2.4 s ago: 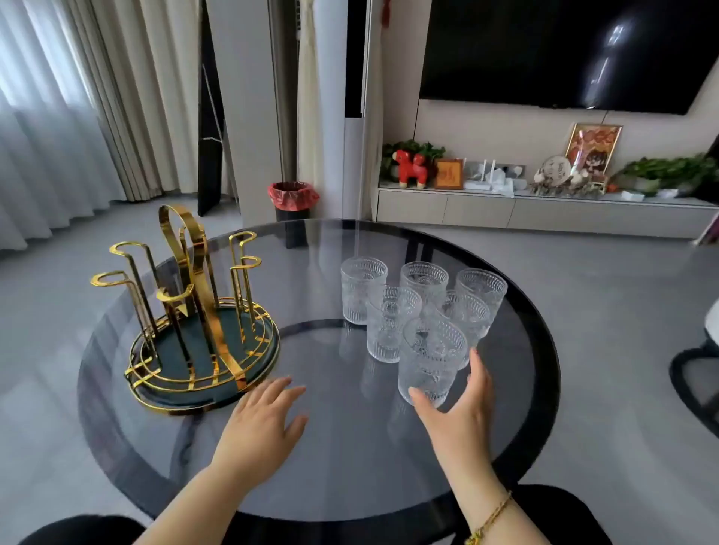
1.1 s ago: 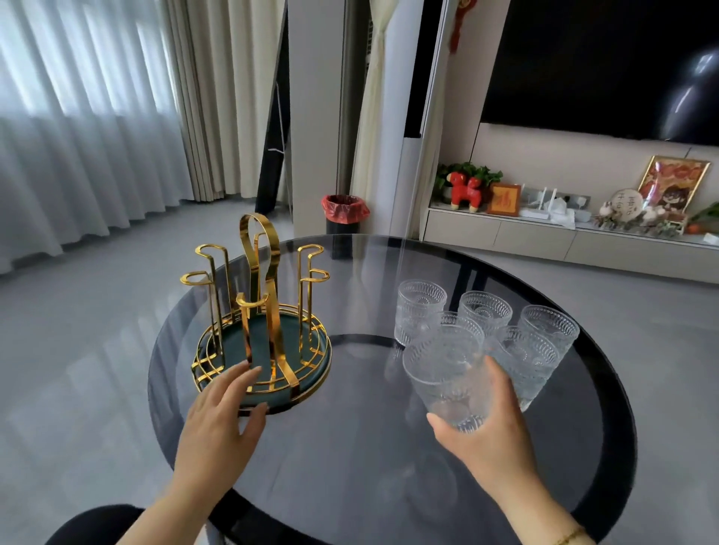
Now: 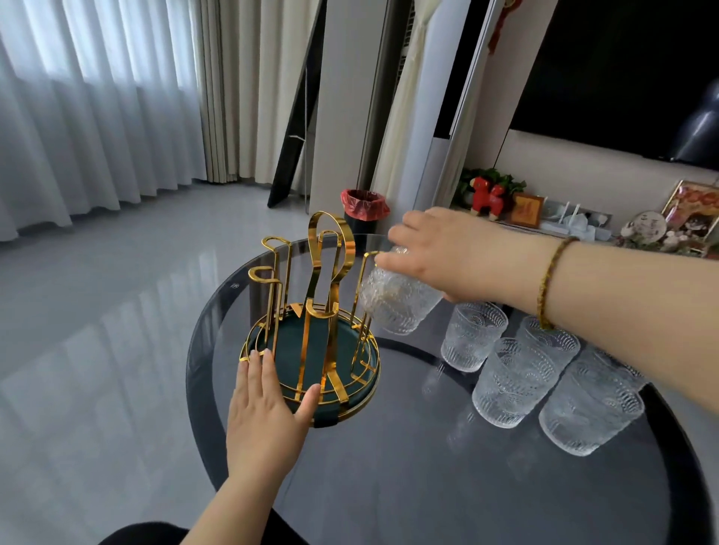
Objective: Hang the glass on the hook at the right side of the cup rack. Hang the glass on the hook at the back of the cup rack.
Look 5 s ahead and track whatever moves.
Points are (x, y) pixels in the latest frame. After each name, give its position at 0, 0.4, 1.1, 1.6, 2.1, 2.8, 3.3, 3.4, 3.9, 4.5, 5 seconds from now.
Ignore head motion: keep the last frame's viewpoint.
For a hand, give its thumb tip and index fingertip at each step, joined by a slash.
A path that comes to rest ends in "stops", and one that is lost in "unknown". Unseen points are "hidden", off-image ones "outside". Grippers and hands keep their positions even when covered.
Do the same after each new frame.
clear ribbed glass: (399, 296) (378, 318) stops
clear ribbed glass: (589, 410) (589, 410) (589, 410) (589, 410) (589, 410) (586, 404) (594, 411) (597, 411) (514, 334) (434, 240) (397, 229)
left hand: (314, 380)/(259, 339) (313, 382)/(258, 339) (316, 381)/(263, 341) (315, 376)/(265, 343) (377, 470)/(377, 437) (425, 454)/(414, 413) (422, 449)/(413, 409) (406, 444)/(401, 411) (318, 425)/(303, 389) (307, 385)/(276, 346) (302, 398)/(266, 336)
right hand: (428, 276)/(371, 250) (384, 296)/(344, 280) (369, 334)/(349, 274) (377, 325)/(371, 260) (537, 414)/(569, 381) (542, 417)/(623, 410) (556, 426)/(617, 419) (561, 437)/(622, 411) (566, 380)/(537, 299) (459, 258)/(426, 197) (391, 241)/(392, 191)

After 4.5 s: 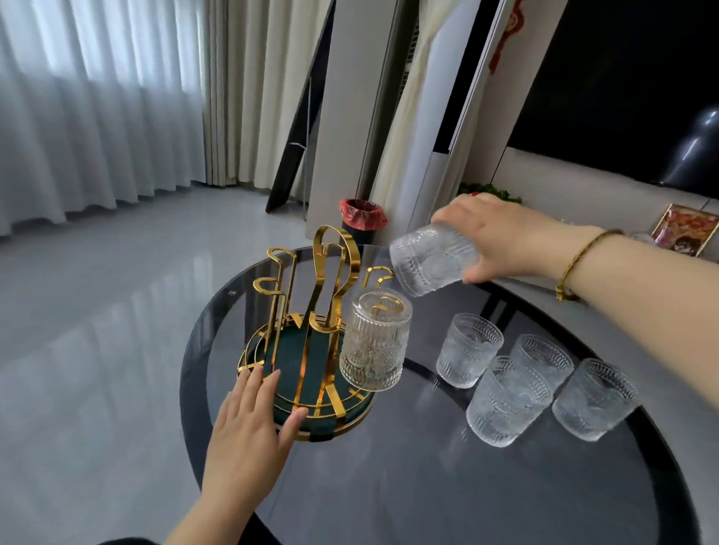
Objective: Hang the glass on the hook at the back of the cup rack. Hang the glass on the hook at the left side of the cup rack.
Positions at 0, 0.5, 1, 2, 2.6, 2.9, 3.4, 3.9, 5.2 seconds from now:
clear ribbed glass: (434, 258) (397, 245) (382, 268) (382, 277) (391, 290) stops
clear ribbed glass: (507, 401) (507, 401) (507, 401) (507, 401) (507, 401) (507, 401) (506, 395) (509, 413) (445, 227)
left hand: (303, 399)/(273, 357) (299, 413)/(263, 347) (303, 406)/(268, 345) (310, 391)/(269, 347) (380, 463)/(380, 437) (412, 465)/(403, 428) (411, 465)/(404, 429) (406, 464)/(399, 429) (344, 326)/(336, 332)
right hand: (458, 277)/(428, 217) (392, 258)/(394, 208) (361, 275)/(368, 234) (364, 263)/(383, 241) (518, 375)/(520, 355) (515, 423)/(539, 403) (470, 411)/(526, 393) (476, 437)/(517, 410) (450, 257)/(461, 202)

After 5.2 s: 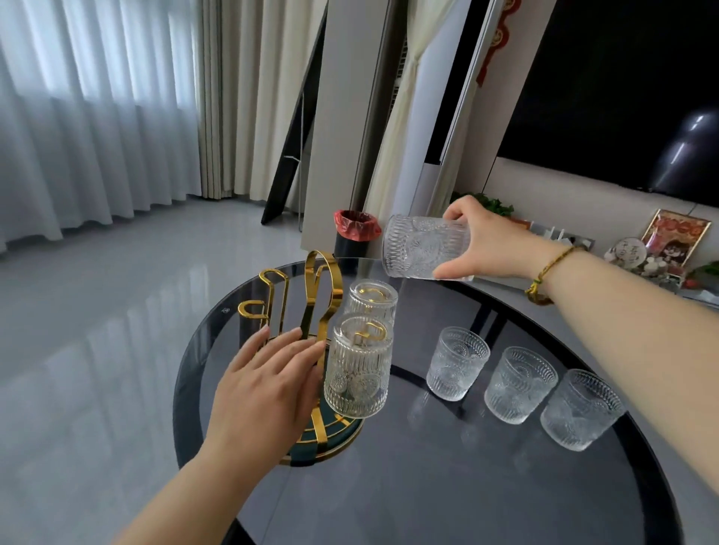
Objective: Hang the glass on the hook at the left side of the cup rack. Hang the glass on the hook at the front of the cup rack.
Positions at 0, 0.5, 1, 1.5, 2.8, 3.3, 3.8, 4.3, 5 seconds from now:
clear ribbed glass: (426, 247) (355, 248) (330, 278) (320, 293) (346, 291) stops
clear ribbed glass: (581, 409) (581, 409) (581, 409) (581, 409) (581, 409) (581, 409) (582, 403) (602, 404) (524, 345)
left hand: (325, 349)/(322, 352) (306, 364)/(309, 356) (299, 363)/(315, 357) (300, 360)/(311, 355) (382, 390)/(378, 361) (443, 469)/(408, 451) (426, 472)/(414, 425) (425, 471)/(412, 424) (292, 458)/(292, 425)
right hand: (430, 276)/(440, 223) (348, 259)/(356, 210) (324, 286)/(316, 238) (316, 299)/(316, 254) (516, 386)/(535, 356) (566, 436)/(635, 433) (548, 408)/(609, 409) (567, 416)/(611, 400) (531, 403)/(520, 312)

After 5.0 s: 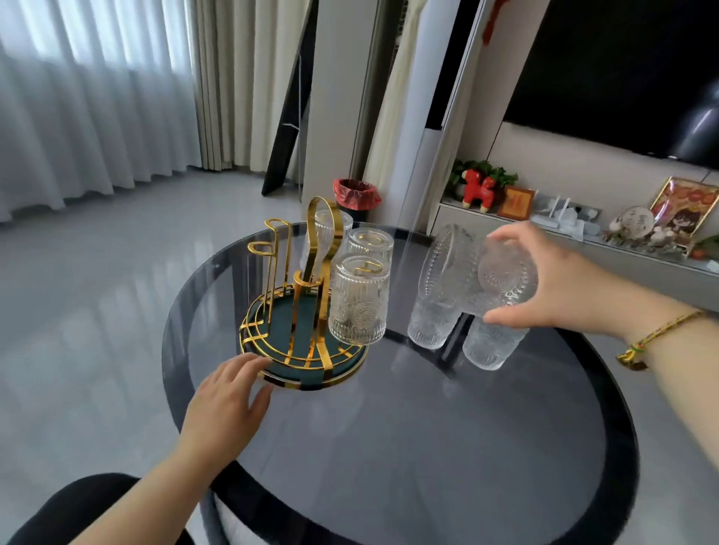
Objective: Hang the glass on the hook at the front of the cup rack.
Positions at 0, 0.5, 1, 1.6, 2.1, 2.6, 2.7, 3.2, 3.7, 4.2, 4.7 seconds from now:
gold cup rack with green base: (306, 312) (306, 312) (306, 312) (306, 312) (306, 312) (315, 322) (319, 324) (357, 330) stops
clear ribbed glass: (476, 273) (326, 242) (317, 257) (302, 297) (421, 328) stops
left hand: (269, 389)/(269, 361) (252, 359)/(260, 327) (251, 354)/(256, 321) (256, 357)/(256, 322) (255, 357)/(257, 321) (271, 440)/(277, 385) (278, 444)/(283, 389) (311, 422)/(318, 378) (322, 374)/(318, 384) (324, 372)/(315, 392) (331, 383)/(314, 386)
right hand: (478, 326)/(476, 244) (339, 276)/(308, 200) (323, 277)/(294, 217) (295, 314)/(276, 254) (275, 258)/(274, 202) (345, 227)/(327, 198) (353, 230)/(332, 201) (398, 233)/(369, 210) (404, 278)/(419, 241) (406, 308)/(425, 262) (456, 316)/(477, 289)

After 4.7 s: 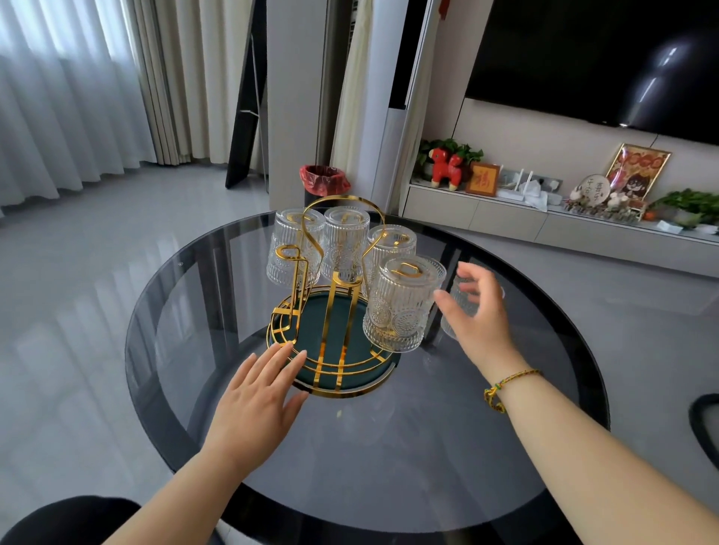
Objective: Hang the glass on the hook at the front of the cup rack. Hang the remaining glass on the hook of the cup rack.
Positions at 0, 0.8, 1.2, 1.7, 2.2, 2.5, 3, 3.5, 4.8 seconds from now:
clear ribbed glass: (470, 309) (470, 300) (484, 305) (501, 253) (452, 207) (357, 237) (324, 294) (318, 315) (334, 323)
left hand: (311, 372)/(295, 377) (315, 383)/(297, 332) (311, 380)/(296, 331) (309, 367)/(296, 328) (280, 405)/(291, 338) (284, 378)/(283, 338) (282, 376)/(281, 336) (282, 379)/(281, 337) (282, 359)/(275, 326)
right hand: (432, 291)/(451, 262) (444, 312)/(492, 311) (455, 317)/(494, 312) (487, 284)/(523, 233) (455, 252)/(462, 166) (373, 263)/(346, 185) (328, 308)/(304, 242) (319, 327)/(296, 267) (441, 267)/(444, 245)

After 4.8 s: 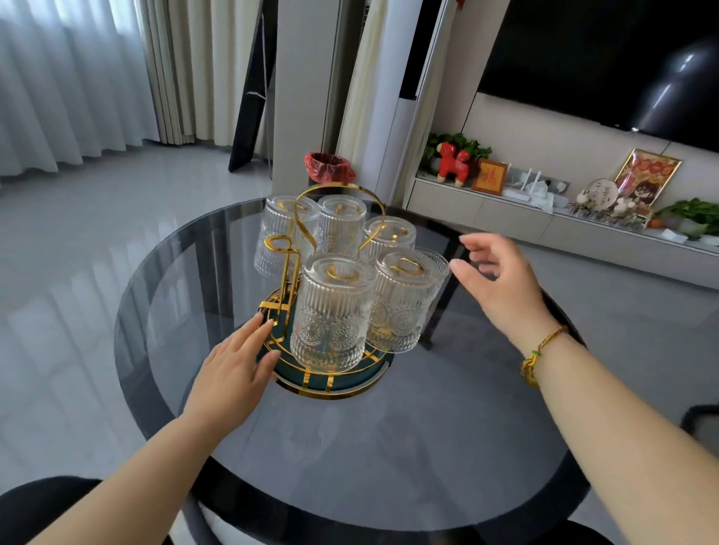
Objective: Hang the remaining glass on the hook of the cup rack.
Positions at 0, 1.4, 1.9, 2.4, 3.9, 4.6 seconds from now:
clear ribbed glass: (435, 279) (438, 301) (448, 325) (481, 305) (267, 219) (264, 279)
left hand: (276, 347)/(271, 314) (271, 344)/(261, 313) (277, 344)/(263, 312) (277, 343)/(261, 311) (237, 353)/(236, 335) (239, 353)/(237, 333)
right hand: (447, 262)/(451, 239) (409, 321)/(442, 307) (415, 348)/(455, 328) (459, 342)/(497, 296) (261, 225)/(260, 155) (243, 278)/(250, 212)

